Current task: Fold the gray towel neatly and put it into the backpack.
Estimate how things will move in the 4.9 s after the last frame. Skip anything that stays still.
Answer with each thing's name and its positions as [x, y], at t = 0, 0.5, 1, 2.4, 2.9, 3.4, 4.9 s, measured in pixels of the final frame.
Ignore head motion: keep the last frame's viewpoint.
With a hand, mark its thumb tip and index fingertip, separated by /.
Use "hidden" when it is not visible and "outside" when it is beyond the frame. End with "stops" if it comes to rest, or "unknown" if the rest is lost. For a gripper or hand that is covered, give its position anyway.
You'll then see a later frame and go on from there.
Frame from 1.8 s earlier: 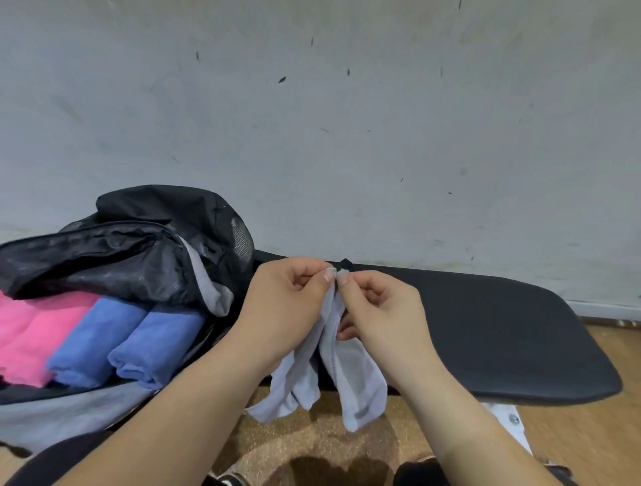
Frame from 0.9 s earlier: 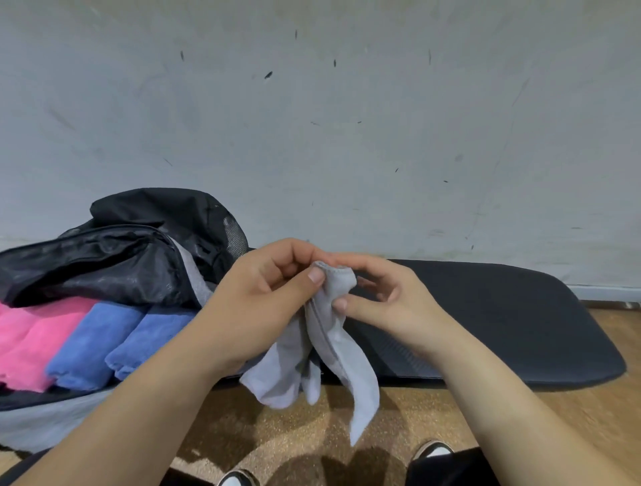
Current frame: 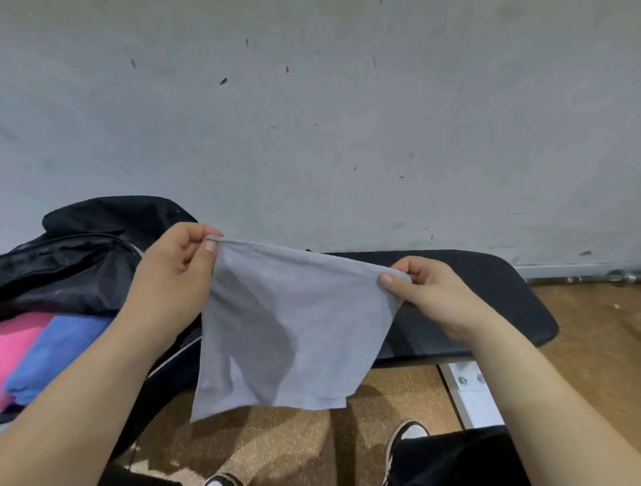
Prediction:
gray towel: [288, 326] [325, 352] [317, 317] [322, 326] [315, 333] [327, 345] [308, 339]
left hand: [210, 236]/[221, 236] [223, 261]/[236, 266] [227, 242]/[235, 240] [313, 256]/[316, 259] [314, 261]/[322, 253] [316, 303]/[333, 294] [283, 281]/[289, 274]
right hand: [380, 280]/[388, 286] [403, 277]/[409, 275] [396, 247]/[398, 243] [347, 259]/[347, 262] [326, 259]/[322, 270] [340, 273]/[344, 280] [353, 300]/[362, 301]

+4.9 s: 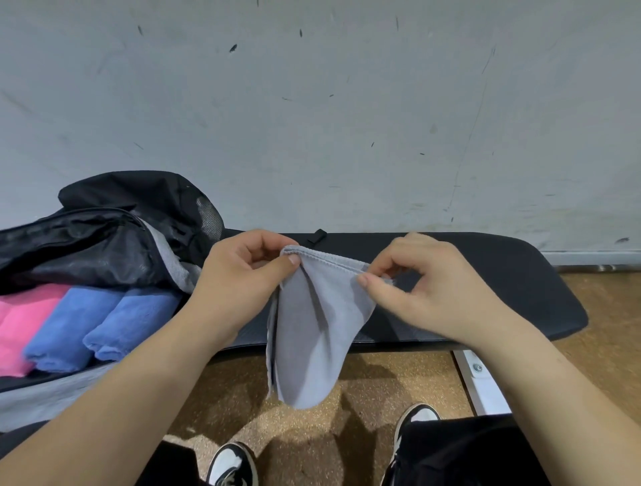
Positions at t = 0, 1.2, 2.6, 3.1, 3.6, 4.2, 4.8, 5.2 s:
gray towel: [316, 321] [332, 291] [336, 319] [343, 315] [344, 314] [352, 292] [351, 313] [355, 304]
left hand: [291, 259]/[298, 252] [296, 220]/[307, 215] [301, 274]/[319, 269] [310, 279]/[305, 279] [325, 282]/[328, 272] [328, 272]/[329, 265] [324, 300]/[322, 269] [325, 301]/[331, 284]
right hand: [364, 281]/[374, 283] [364, 222]/[362, 217] [359, 293]/[357, 272] [368, 281]/[365, 276] [365, 280]/[364, 272] [372, 249]/[370, 248] [382, 293]/[376, 279] [392, 306]/[386, 287]

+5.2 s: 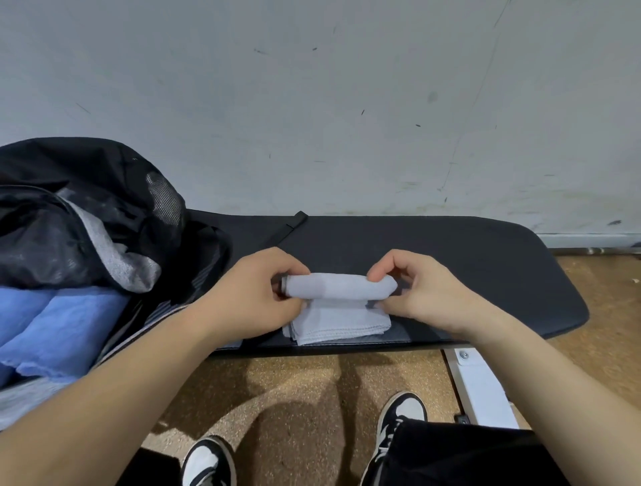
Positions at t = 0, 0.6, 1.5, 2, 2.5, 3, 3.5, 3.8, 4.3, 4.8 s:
gray towel: [338, 304] [333, 320] outside outside outside outside outside outside outside outside
black and gray backpack: [88, 269] [88, 269] [88, 269] [91, 279] [93, 277] [91, 281] [90, 281] [96, 288] [99, 287] [94, 288]
rolled blue towel: [62, 334] [62, 334] [62, 334] [62, 334] [62, 334] [59, 289] [102, 254] [68, 254] stops
left hand: [302, 302]/[309, 282] [314, 327]/[311, 301] outside outside outside [24, 343]/[42, 329] [99, 260]/[95, 257] outside outside outside
right hand: [380, 307]/[374, 285] [350, 329]/[330, 290] outside/[6, 256] [44, 269]/[60, 246] [14, 231]/[30, 205] [10, 189]/[28, 194] [2, 181]/[33, 191] [23, 193]/[9, 182] [18, 225]/[8, 205] outside

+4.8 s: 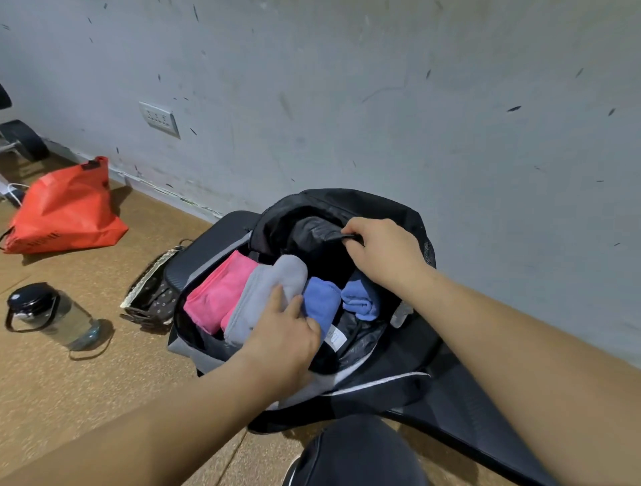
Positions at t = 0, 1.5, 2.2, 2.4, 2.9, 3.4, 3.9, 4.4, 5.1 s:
gray towel: [262, 296] [262, 281] [297, 295] [336, 327] [318, 349] stops
black and gray backpack: [311, 301] [319, 304] [315, 308] [317, 305] [317, 304] [320, 300] [310, 306] [310, 314] [307, 305]
rolled blue towel: [319, 305] [331, 285] [331, 285] [331, 285] [333, 285] [345, 271] [337, 279] stops
rolled pink towel: [264, 295] [264, 295] [264, 295] [264, 295] [264, 295] [264, 295] [264, 295] [279, 303] [283, 274]
left hand: [289, 354]/[293, 328] [306, 310]/[311, 282] [301, 319]/[278, 298] [308, 349]/[319, 321] [331, 302]/[328, 294] [335, 278]/[333, 265] [332, 294]/[315, 289] [280, 290]/[279, 291] [270, 300]/[278, 280]
right hand: [352, 235]/[342, 234] [353, 236]/[344, 232] [348, 242]/[340, 236] [345, 242]/[339, 236] [343, 242]/[338, 235] [355, 229]/[351, 224] [350, 229]/[345, 227] [353, 249]/[326, 227] [328, 209]/[339, 222]

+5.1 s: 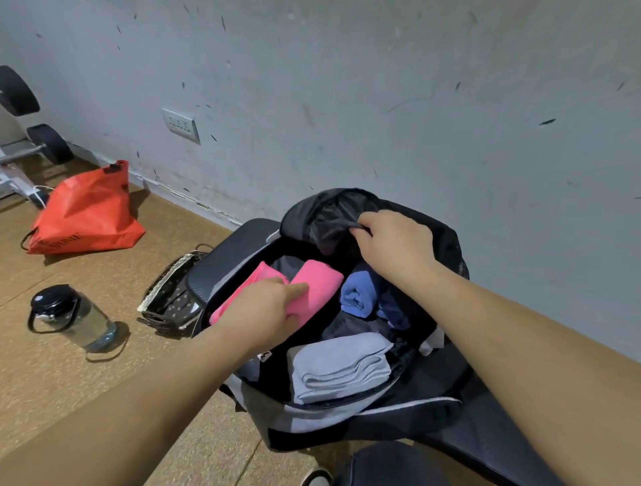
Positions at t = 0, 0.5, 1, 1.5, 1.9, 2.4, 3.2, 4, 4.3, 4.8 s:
gray towel: [339, 368] [339, 368] [339, 368] [339, 368] [339, 368] [348, 371] [341, 311] [334, 306] [334, 306] hidden
black and gray backpack: [334, 321] [334, 320] [334, 321] [345, 313] [343, 317] [339, 322] [346, 324] [348, 324] [345, 330] [348, 319]
rolled pink towel: [311, 289] [330, 276] [330, 276] [330, 276] [330, 276] [330, 276] [330, 276] hidden hidden hidden
rolled pink towel: [243, 291] [239, 297] [284, 282] [306, 251] [301, 258] [300, 261] [300, 261] [300, 261] [300, 261] hidden
left hand: [294, 314]/[301, 293] [305, 290]/[307, 273] [281, 307]/[280, 281] [306, 263]/[306, 257] [295, 268]/[296, 256] [347, 354]/[333, 334] [319, 293]/[314, 279] [288, 292]/[295, 286] [273, 281]/[273, 256] [267, 285]/[243, 286]
right hand: [355, 223]/[366, 236] [356, 226]/[364, 230] [331, 263]/[346, 256] [346, 210]/[348, 216] [343, 218]/[344, 225] [344, 228]/[345, 236] [347, 228]/[347, 236] [343, 269]/[368, 225] [374, 258]/[395, 250] [302, 356]/[316, 331]

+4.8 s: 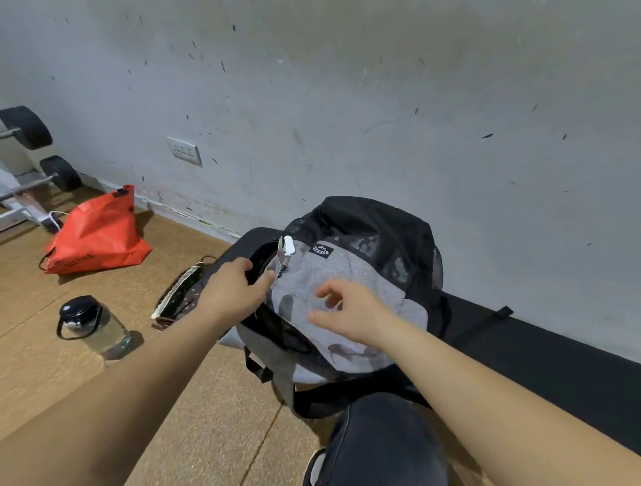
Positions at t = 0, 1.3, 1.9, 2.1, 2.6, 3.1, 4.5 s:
left hand: [274, 270]/[254, 275] [276, 262]/[288, 254] [245, 288]/[249, 293] [231, 314]/[229, 316] [241, 344]/[244, 341] [264, 353]/[261, 375] [325, 347]/[324, 339]
right hand: [304, 317]/[314, 302] [293, 272]/[286, 240] [291, 267]/[289, 256] [290, 268]/[291, 255] [266, 330]/[248, 315] [291, 358]/[272, 353] [368, 353]/[373, 360]

